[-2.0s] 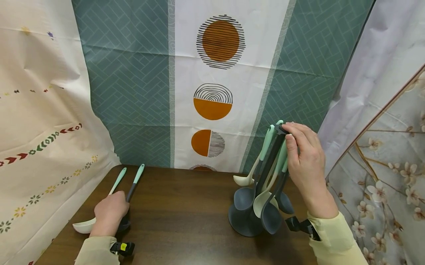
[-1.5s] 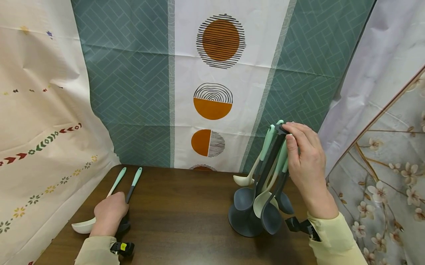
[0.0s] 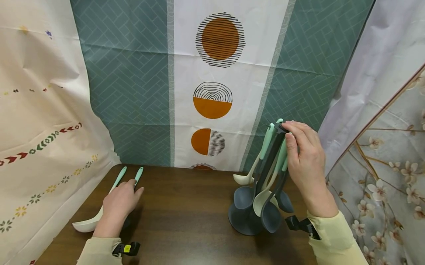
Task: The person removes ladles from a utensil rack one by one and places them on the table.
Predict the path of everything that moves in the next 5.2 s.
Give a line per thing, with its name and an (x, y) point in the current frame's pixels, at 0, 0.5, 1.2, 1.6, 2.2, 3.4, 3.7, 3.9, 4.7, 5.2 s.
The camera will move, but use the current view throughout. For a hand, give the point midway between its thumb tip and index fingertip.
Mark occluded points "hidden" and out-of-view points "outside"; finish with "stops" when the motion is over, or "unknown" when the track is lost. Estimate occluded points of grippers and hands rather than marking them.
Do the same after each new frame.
left hand: (135, 186) (148, 181) (167, 177) (178, 176) (197, 178) (234, 184) (241, 182) (245, 182) (255, 179) (254, 182)

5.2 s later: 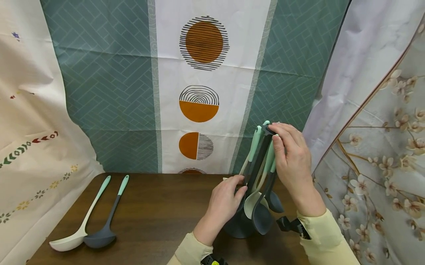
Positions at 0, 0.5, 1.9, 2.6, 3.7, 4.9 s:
dark gray ladle with mint handle: (247, 172) (247, 172) (243, 170) (234, 170) (207, 174) (175, 177)
left hand: (244, 184) (245, 188) (241, 187) (233, 187) (204, 191) (169, 193)

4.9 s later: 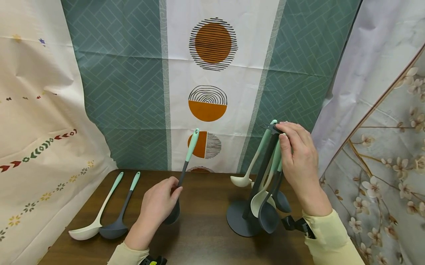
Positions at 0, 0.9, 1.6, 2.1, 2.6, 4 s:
dark gray ladle with mint handle: (183, 174) (167, 179) (158, 185) (154, 190) (151, 193) (147, 198)
left hand: (178, 190) (161, 195) (152, 199) (149, 202) (145, 206) (144, 204)

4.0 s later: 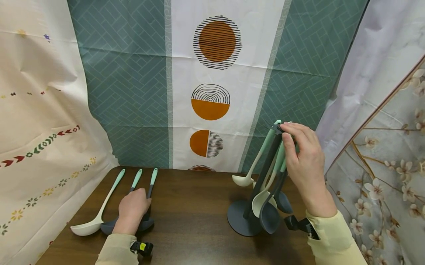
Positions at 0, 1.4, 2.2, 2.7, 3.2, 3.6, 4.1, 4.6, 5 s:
dark gray utensil rack: (260, 182) (258, 181) (252, 180) (248, 180) (249, 181) (251, 182) stops
left hand: (145, 201) (210, 187) (224, 181) (225, 182) (228, 180) (232, 176) (236, 175) (237, 176) (238, 180)
right hand: (280, 129) (280, 127) (276, 125) (272, 124) (263, 125) (266, 125) (267, 124) (270, 125) (272, 123)

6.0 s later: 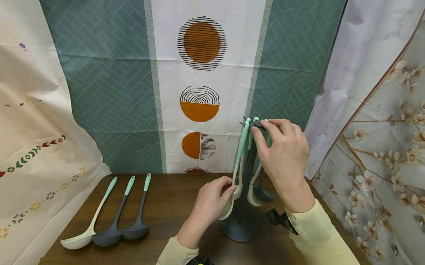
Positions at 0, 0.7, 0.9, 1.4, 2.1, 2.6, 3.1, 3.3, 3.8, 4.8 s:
white ladle with mint handle: (236, 170) (237, 172) (236, 173) (236, 173) (228, 175) (217, 176) (206, 178) (203, 179) (192, 178) (173, 187)
left hand: (233, 188) (233, 190) (233, 190) (233, 191) (224, 191) (214, 192) (204, 193) (201, 194) (191, 191) (171, 198)
right hand: (256, 125) (265, 123) (266, 122) (264, 122) (260, 124) stops

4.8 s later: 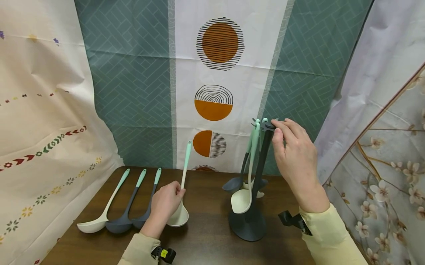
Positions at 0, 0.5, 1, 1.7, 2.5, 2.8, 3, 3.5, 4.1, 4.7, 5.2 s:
white ladle with mint handle: (183, 182) (179, 186) (175, 192) (172, 196) (170, 198) stops
left hand: (180, 193) (175, 197) (171, 201) (168, 205) (166, 206) (166, 205) (167, 204) (171, 195) (180, 189) (187, 187) (196, 187)

